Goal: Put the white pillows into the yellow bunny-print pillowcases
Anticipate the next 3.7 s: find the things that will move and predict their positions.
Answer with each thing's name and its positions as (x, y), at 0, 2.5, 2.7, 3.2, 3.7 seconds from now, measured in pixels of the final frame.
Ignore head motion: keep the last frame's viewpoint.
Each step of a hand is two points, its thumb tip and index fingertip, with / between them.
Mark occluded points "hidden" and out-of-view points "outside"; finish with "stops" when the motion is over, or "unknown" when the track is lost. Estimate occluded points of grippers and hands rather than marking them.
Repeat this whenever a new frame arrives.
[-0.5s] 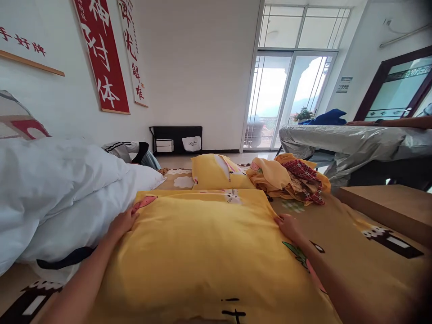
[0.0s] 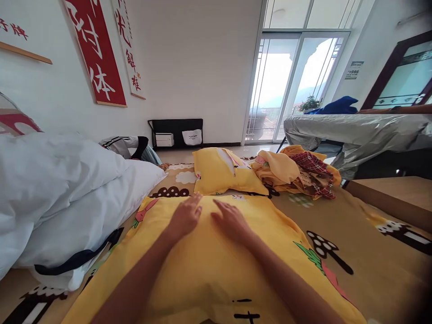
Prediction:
pillow in yellow bunny-print case: (206, 252) (206, 252) (206, 252) (210, 234) (208, 246)
left hand: (194, 208)/(197, 199) (182, 194)/(185, 188) (181, 197)/(180, 201) (167, 201)/(168, 202) (146, 221)/(143, 236)
right hand: (219, 215)/(216, 204) (214, 198)/(211, 190) (214, 198)/(212, 197) (256, 206)/(255, 202) (274, 223)/(275, 231)

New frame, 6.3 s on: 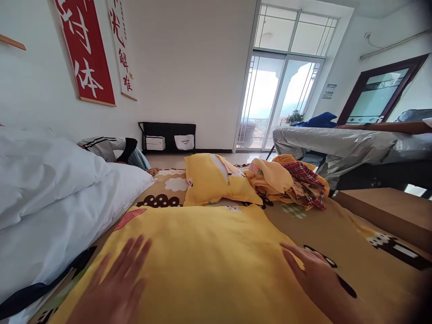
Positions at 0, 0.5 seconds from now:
left hand: (143, 269)/(153, 237) (187, 214)/(184, 212)
right hand: (280, 252)/(275, 246) (218, 213)/(214, 213)

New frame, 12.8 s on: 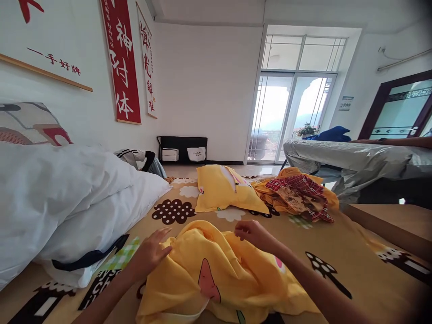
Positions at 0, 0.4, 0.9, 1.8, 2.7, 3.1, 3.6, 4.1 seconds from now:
empty yellow bunny-print pillowcase: (213, 272) (210, 271) (215, 275) (213, 271) (213, 271) (227, 252) (249, 237) (215, 232)
left hand: (171, 247)/(174, 237) (168, 256)/(172, 247) (170, 259)/(173, 258) (161, 292)/(180, 284) (168, 256)/(172, 259) (190, 262)/(183, 268) (182, 253)/(172, 257) (149, 206)/(146, 201)
right hand: (237, 240)/(237, 246) (235, 257)/(230, 256) (240, 250)/(237, 257) (250, 259)/(238, 261) (249, 238)/(249, 249) (265, 188)/(263, 199) (292, 142)/(288, 146) (260, 150)/(262, 158)

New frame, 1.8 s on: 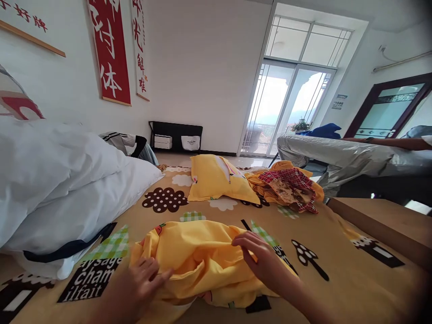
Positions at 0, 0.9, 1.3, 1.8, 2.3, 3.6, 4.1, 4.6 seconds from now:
empty yellow bunny-print pillowcase: (206, 261) (207, 263) (225, 245) (250, 231) (212, 224) (179, 196) (189, 213) (197, 225)
left hand: (151, 283)/(171, 274) (158, 248)/(163, 251) (183, 255)/(175, 261) (175, 244)/(163, 249) (137, 195)/(134, 189) (83, 113)/(69, 121) unknown
right hand: (244, 249)/(231, 251) (246, 230)/(244, 240) (271, 180)/(266, 191) (309, 128)/(300, 133) (267, 137)/(268, 147) unknown

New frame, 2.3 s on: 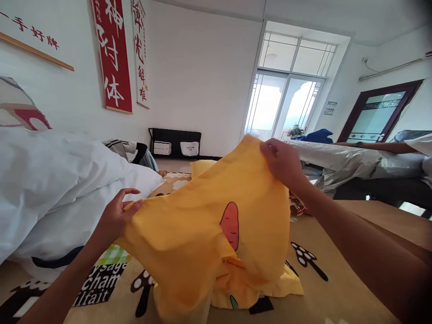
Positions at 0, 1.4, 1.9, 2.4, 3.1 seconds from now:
empty yellow bunny-print pillowcase: (216, 225) (183, 200) (193, 217) (200, 230) (206, 230)
left hand: (147, 199)/(142, 194) (104, 127)/(91, 134) unknown

